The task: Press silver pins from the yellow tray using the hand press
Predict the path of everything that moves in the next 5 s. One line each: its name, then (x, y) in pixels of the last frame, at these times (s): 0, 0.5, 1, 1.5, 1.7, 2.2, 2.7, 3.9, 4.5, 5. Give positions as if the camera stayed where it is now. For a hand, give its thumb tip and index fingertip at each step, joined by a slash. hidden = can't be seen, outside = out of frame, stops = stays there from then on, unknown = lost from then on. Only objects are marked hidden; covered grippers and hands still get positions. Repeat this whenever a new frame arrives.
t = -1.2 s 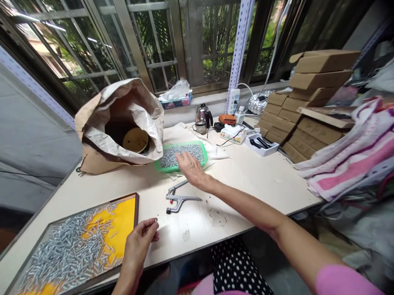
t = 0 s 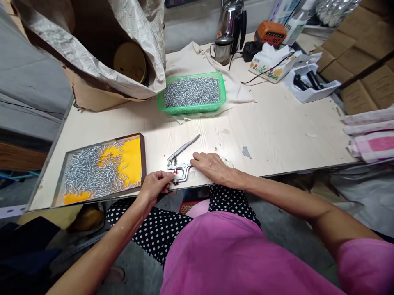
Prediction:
silver hand press pliers: (183, 165) (183, 165) (183, 165) (184, 164) (183, 164) (183, 164) (191, 160) (177, 158) (179, 164) (179, 164)
left hand: (178, 175)/(173, 179) (179, 174)/(174, 179) (183, 176)/(175, 178) (184, 176)/(176, 178) (183, 176)/(176, 178) (179, 174)/(174, 176) (192, 165)/(192, 154) (206, 180)/(204, 170) (129, 168)/(133, 167) (137, 166)/(140, 168)
right hand: (196, 163)/(195, 167) (197, 163)/(194, 167) (197, 164)/(194, 167) (197, 165)/(187, 143) (198, 165)/(188, 145) (198, 165)/(195, 151) (197, 163)/(197, 155) (170, 177)/(170, 179) (191, 95)/(186, 91) (189, 166)/(189, 167)

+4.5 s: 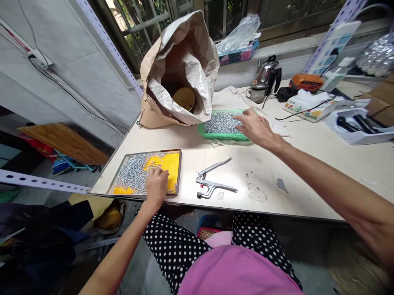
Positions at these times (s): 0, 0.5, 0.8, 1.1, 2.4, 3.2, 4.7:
silver hand press pliers: (211, 181) (210, 181) (209, 181) (209, 181) (210, 181) (217, 179) (215, 172)
left hand: (170, 174)/(172, 175) (176, 174)/(177, 177) (204, 186)/(201, 189) (205, 185)/(200, 190) (206, 187)/(198, 194) (219, 182)/(219, 173) (248, 205)/(243, 190)
right hand: (233, 125)/(229, 121) (220, 185)/(219, 186) (222, 185)/(217, 186) (221, 185)/(217, 185) (221, 188)/(220, 170) (224, 181)/(225, 175) (201, 188)/(203, 189)

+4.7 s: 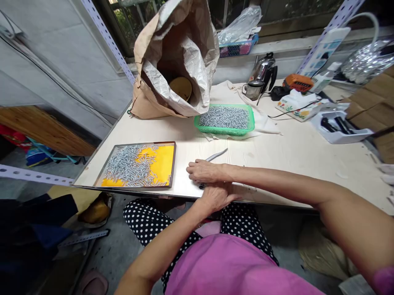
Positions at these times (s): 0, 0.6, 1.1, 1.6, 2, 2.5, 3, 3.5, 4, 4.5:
silver hand press pliers: (209, 166) (211, 173) (210, 172) (210, 171) (210, 172) (212, 172) (211, 172) (210, 171) (219, 170) (219, 171)
small silver pin: hidden hidden hidden (197, 175) (204, 179) (204, 179) (204, 180) (204, 180) hidden hidden
left hand: (239, 196)/(235, 182) (167, 175)/(168, 178) (166, 176)/(167, 178) (200, 176)/(198, 177) (210, 178)/(202, 182) (209, 180)/(202, 183) (211, 181)/(202, 184) (212, 180)/(201, 184) (219, 175)/(220, 161) (225, 172)/(220, 172)
right hand: (195, 180)/(196, 181) (229, 132)/(226, 127) (219, 178)/(215, 175) (224, 175)/(222, 175) (230, 177)/(225, 176) (232, 176)/(225, 176) (224, 177)/(217, 154) (223, 176)/(222, 160) (224, 177)/(223, 164) (224, 173)/(225, 171)

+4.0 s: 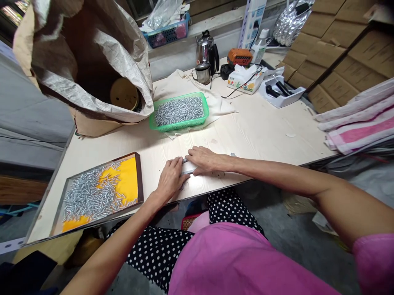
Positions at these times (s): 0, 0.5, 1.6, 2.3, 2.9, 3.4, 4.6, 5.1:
silver hand press pliers: (187, 168) (188, 170) (177, 174) (172, 177) (175, 174) (176, 171) (176, 172) (178, 173)
small silver pin: hidden hidden hidden hidden hidden (163, 180) (169, 182) (169, 185)
left hand: (187, 174)/(185, 159) (192, 169)/(189, 170) (178, 200)/(179, 195) (117, 206)/(122, 203) (123, 197)/(125, 200) (162, 180)/(163, 182) (175, 183)/(167, 186) (177, 185)/(167, 187)
right hand: (194, 173)/(189, 161) (192, 170)/(194, 167) (175, 182)/(176, 187) (175, 99)/(174, 89) (184, 179)/(180, 174) (185, 174)/(180, 172) (184, 174)/(179, 173) (182, 151)/(183, 154)

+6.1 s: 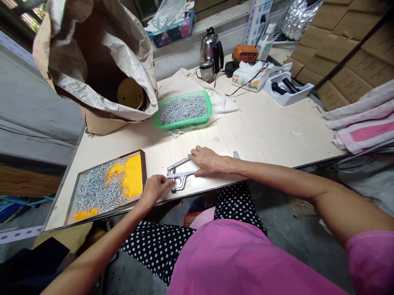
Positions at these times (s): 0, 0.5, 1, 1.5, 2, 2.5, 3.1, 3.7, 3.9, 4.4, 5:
silver hand press pliers: (181, 173) (189, 166) (181, 166) (174, 169) (175, 174) (174, 171) (178, 173) stops
small silver pin: hidden hidden hidden hidden hidden hidden (167, 179) (173, 182) stops
left hand: (176, 182)/(169, 186) (190, 171)/(187, 162) (179, 166)/(176, 159) (168, 185)/(172, 184) (134, 181)/(139, 182) (123, 177)/(124, 180) (168, 179)/(165, 180) (178, 179)/(172, 184) (180, 182)/(173, 186) stops
right hand: (195, 175)/(191, 162) (193, 171)/(194, 162) (193, 173)/(189, 155) (170, 180)/(173, 181) (169, 134)/(168, 137) (183, 170)/(185, 169) (187, 171)/(188, 173) (189, 169)/(188, 173) (189, 169)/(188, 172) (188, 173)/(187, 170) (191, 173)/(187, 158)

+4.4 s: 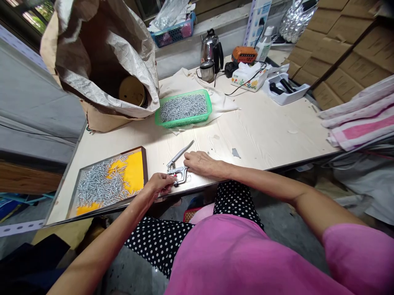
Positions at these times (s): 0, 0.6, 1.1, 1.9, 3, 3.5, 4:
silver hand press pliers: (180, 168) (180, 168) (188, 163) (184, 162) stops
small silver pin: (175, 179) (176, 179) hidden hidden (158, 120) hidden hidden
left hand: (180, 179)/(174, 182) (181, 178)/(176, 183) (188, 171)/(185, 156) (183, 164)/(180, 156) (155, 128)/(156, 129) (117, 167)/(120, 170) (120, 167)/(124, 168)
right hand: (188, 168)/(187, 165) (191, 169)/(188, 153) (193, 168)/(190, 157) (193, 168)/(190, 156) (195, 160)/(192, 161) stops

